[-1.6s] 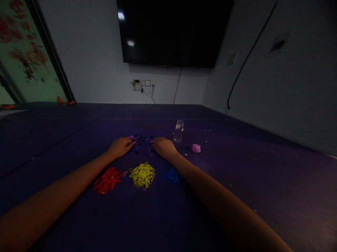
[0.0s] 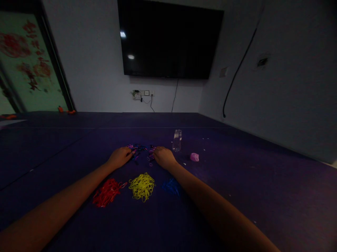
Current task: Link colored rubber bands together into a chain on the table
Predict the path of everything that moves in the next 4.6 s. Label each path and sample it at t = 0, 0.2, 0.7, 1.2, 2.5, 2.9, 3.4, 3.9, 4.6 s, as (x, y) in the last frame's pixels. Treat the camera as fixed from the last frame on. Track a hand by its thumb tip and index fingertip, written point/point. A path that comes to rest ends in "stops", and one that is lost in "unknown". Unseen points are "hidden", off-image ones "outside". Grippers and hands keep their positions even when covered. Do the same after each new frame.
left hand: (135, 152)/(131, 158) (133, 151)/(130, 157) (127, 144)/(124, 151) (134, 151)/(130, 153) (132, 153)/(133, 156) (122, 146)/(126, 144) (124, 147)/(126, 146) (123, 146)/(126, 146) (126, 147)/(127, 149)

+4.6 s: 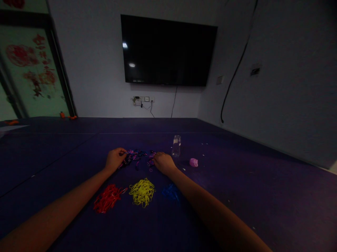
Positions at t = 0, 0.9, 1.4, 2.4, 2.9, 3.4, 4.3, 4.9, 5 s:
left hand: (127, 153)/(127, 154) (128, 155)/(129, 156) (130, 158)/(130, 158) (132, 158)/(132, 160) stops

